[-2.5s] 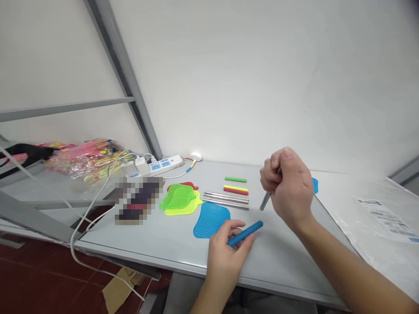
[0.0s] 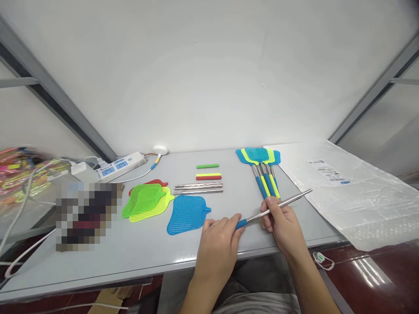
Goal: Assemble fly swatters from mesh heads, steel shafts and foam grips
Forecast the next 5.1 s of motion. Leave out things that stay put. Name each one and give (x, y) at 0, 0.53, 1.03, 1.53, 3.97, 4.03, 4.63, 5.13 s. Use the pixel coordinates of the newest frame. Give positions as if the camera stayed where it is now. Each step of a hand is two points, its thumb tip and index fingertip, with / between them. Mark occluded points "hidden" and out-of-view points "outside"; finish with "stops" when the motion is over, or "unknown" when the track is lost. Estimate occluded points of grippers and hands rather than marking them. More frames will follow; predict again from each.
blue foam grip: (234, 228) (234, 228) (233, 224) hidden hidden hidden (188, 183) (220, 191)
telescopic steel shaft: (275, 208) (274, 207) (265, 202) (238, 195) (245, 197) (231, 188) (157, 163) (189, 174)
left hand: (241, 228)/(243, 217) (240, 228)/(243, 223) (237, 226)/(240, 214) (234, 230)/(239, 219) (250, 196)/(249, 211) (226, 184)/(234, 201) (141, 148)/(150, 155) (171, 157)/(181, 165)
right hand: (268, 199)/(262, 211) (266, 199)/(261, 211) (245, 200)/(242, 214) (219, 191)/(218, 206) unknown

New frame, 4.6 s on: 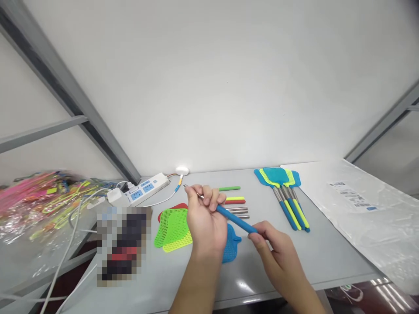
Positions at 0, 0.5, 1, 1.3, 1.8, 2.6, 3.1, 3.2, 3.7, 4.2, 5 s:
blue foam grip: (237, 221) (266, 229) (245, 248) (249, 252) (263, 247) (283, 239) (266, 249) (263, 250) (267, 261) (252, 255) (242, 228)
telescopic steel shaft: (207, 201) (235, 210) (223, 229) (225, 226) (282, 217) (308, 214) (299, 227) (297, 229) (300, 235) (272, 231) (200, 237)
blue mesh swatter head: (228, 244) (228, 244) (228, 244) (228, 244) (228, 244) (228, 244) (228, 244) (228, 244) (228, 244) (228, 244) (240, 258)
left hand: (191, 185)/(201, 194) (217, 193)/(229, 203) (206, 210)/(226, 227) (215, 212)/(232, 231) (289, 213)/(296, 229) (270, 226)/(270, 252) (232, 209)/(254, 222) (224, 210)/(250, 222) (210, 222)/(250, 241) (252, 242)/(255, 252) (207, 244)/(212, 259)
right hand: (250, 233)/(250, 242) (276, 241)/(287, 252) (247, 258)/(249, 269) (249, 259)/(254, 274) (273, 235)/(266, 230) (310, 192)/(304, 202) (313, 193)/(296, 209) (312, 196)/(295, 213) (306, 199)/(302, 227) (268, 202)/(264, 221) (241, 275)/(240, 252)

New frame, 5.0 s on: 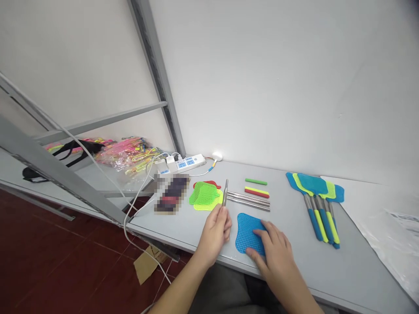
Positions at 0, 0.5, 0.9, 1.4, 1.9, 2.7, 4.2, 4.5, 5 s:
blue foam grip: (261, 202) (259, 192) (257, 218) (260, 218) (259, 219) (256, 216) (251, 223) (250, 221) (249, 220)
telescopic steel shaft: (225, 198) (274, 170) (275, 201) (278, 202) (279, 203) (275, 202) (275, 212) (281, 207) (279, 206)
blue mesh swatter head: (251, 235) (268, 231) (311, 178) (307, 182) (305, 183) (300, 183) (311, 193) (323, 187) (323, 186)
left hand: (229, 204)/(230, 218) (276, 169)/(270, 184) (276, 196)/(277, 214) (278, 202)/(282, 217) (277, 202)/(281, 218) (274, 200)/(277, 213) (283, 207)/(281, 219) (280, 206)/(277, 217) (281, 204)/(277, 216)
right hand: (249, 246)/(253, 230) (261, 227)/(260, 215) (319, 174)/(324, 184) (316, 181)/(309, 188) (312, 182)/(306, 189) (303, 186)/(306, 200) (284, 201)/(282, 211) (297, 196)/(293, 201) (286, 200)/(284, 209)

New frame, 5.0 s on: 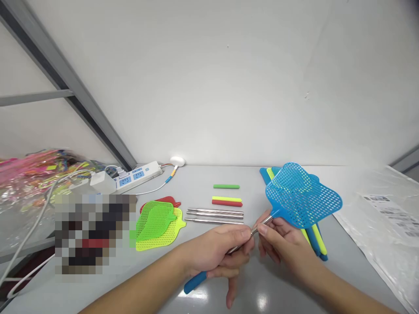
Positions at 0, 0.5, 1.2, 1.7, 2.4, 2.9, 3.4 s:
blue foam grip: (203, 277) hidden hidden (163, 201) (150, 194) (159, 194) (141, 189)
telescopic steel shaft: (251, 234) (271, 204) (292, 198) (301, 195) (303, 183) (308, 198) (300, 188)
blue mesh swatter head: (302, 196) (370, 165) outside outside outside hidden hidden
left hand: (251, 231)/(248, 254) (235, 222)/(223, 237) (232, 218)/(220, 221) (214, 197)/(202, 205) (197, 183)/(190, 195) (203, 185)/(196, 198) (184, 178)/(179, 192)
right hand: (258, 222)/(258, 232) (316, 176)/(317, 189) (322, 177)/(305, 187) (330, 181)/(312, 192) (347, 169)/(337, 180) (291, 188)/(283, 198) (315, 177)/(302, 185)

